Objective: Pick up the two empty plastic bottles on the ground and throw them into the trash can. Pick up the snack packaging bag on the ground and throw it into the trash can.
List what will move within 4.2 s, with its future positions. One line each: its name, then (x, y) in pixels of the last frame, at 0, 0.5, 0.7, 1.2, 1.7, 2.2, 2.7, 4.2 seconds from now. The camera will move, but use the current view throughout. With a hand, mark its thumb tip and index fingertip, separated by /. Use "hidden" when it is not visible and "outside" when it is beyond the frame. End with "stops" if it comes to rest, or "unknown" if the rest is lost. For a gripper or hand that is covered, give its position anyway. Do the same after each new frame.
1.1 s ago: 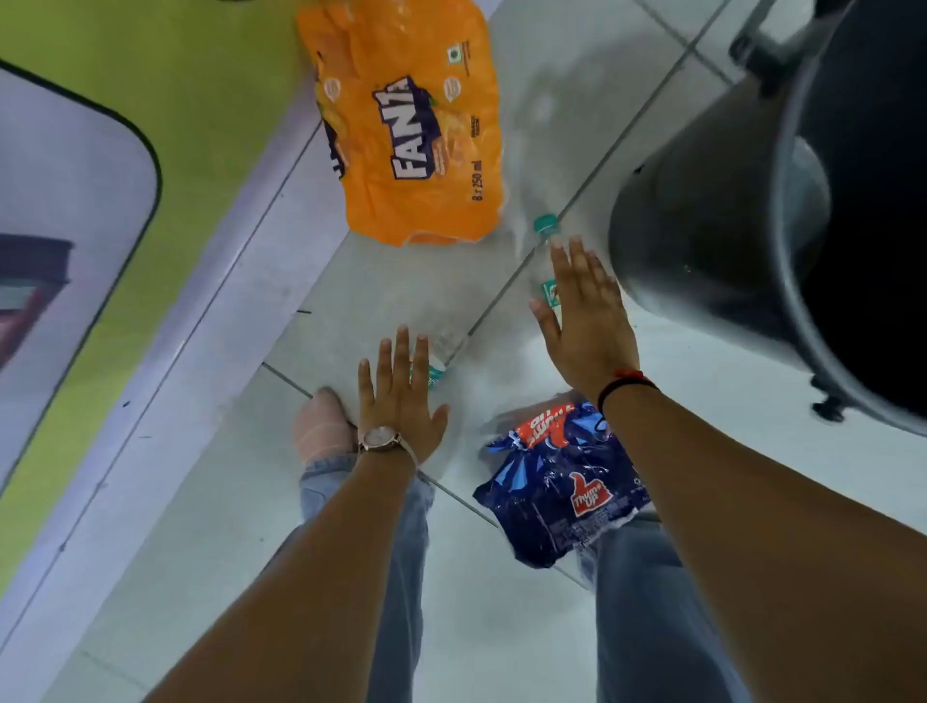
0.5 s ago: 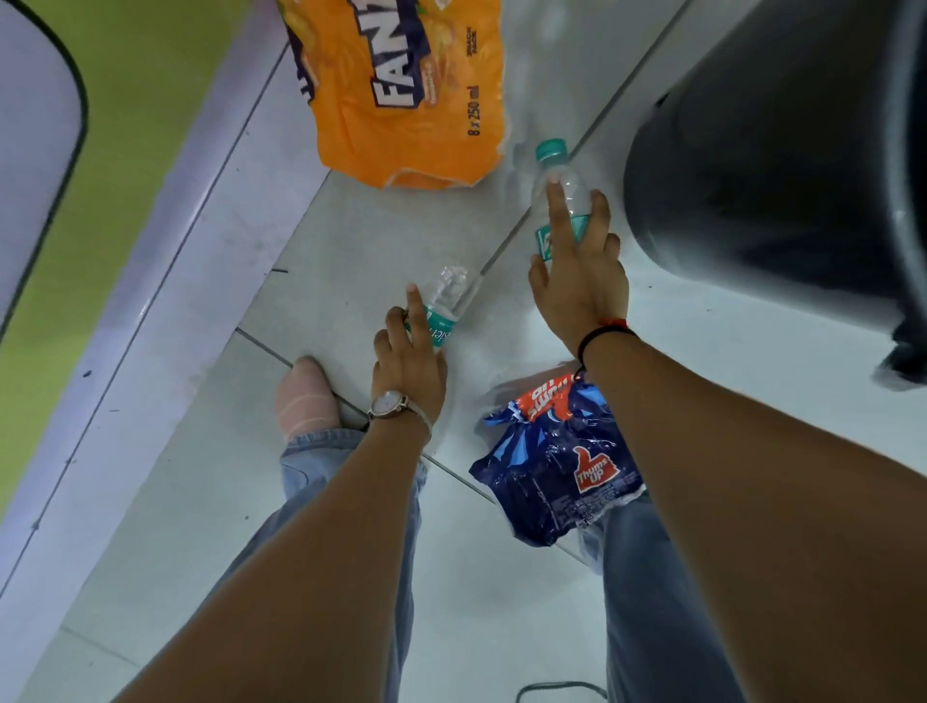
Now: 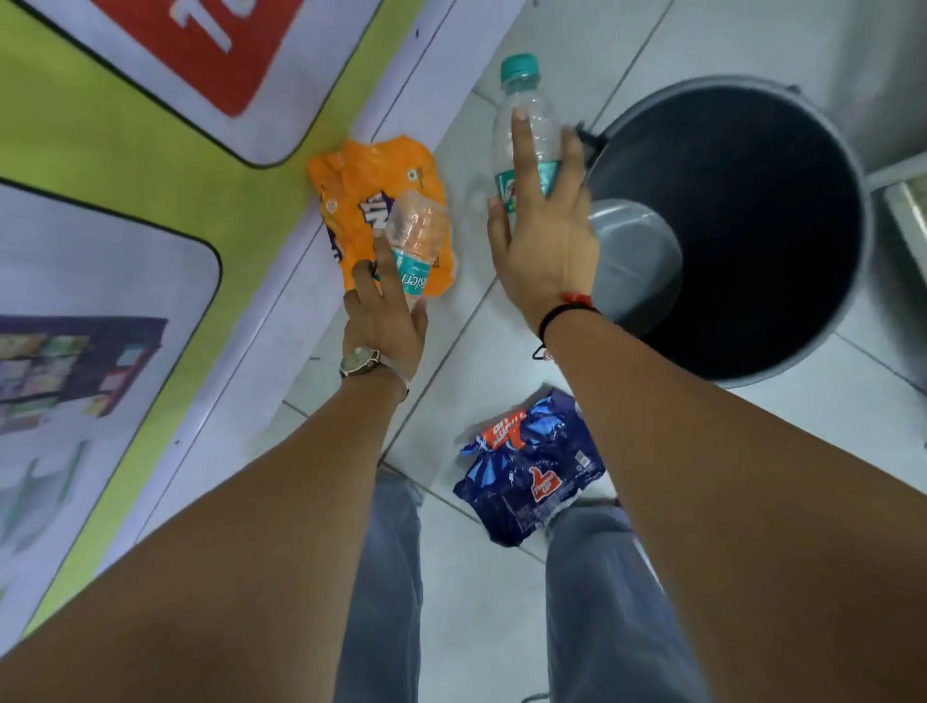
clear plastic bottle with green label: (411, 255) (609, 165) (653, 178) (654, 265) (654, 265) (654, 265) (654, 265) hidden
clear plastic bottle with green label: (526, 152) (714, 233) (641, 285) (641, 285) (641, 285) hidden hidden hidden
blue Thums Up packaging bag: (529, 467) (529, 467) (529, 467) (529, 467) (529, 467) (529, 467) (521, 439) (404, 234)
left hand: (422, 293)/(375, 227) (634, 207)/(603, 113) (677, 228)/(660, 135) (669, 242)/(669, 164) (540, 381)/(515, 321) (545, 518)/(514, 456) (505, 495)/(511, 447) (349, 247)/(381, 229)
right hand: (509, 194)/(533, 110) (694, 263)/(744, 201) (706, 287)/(760, 224) (745, 275)/(798, 228) (610, 389)/(631, 331) (585, 465)/(552, 436) (555, 470)/(535, 437) (407, 277)/(410, 248)

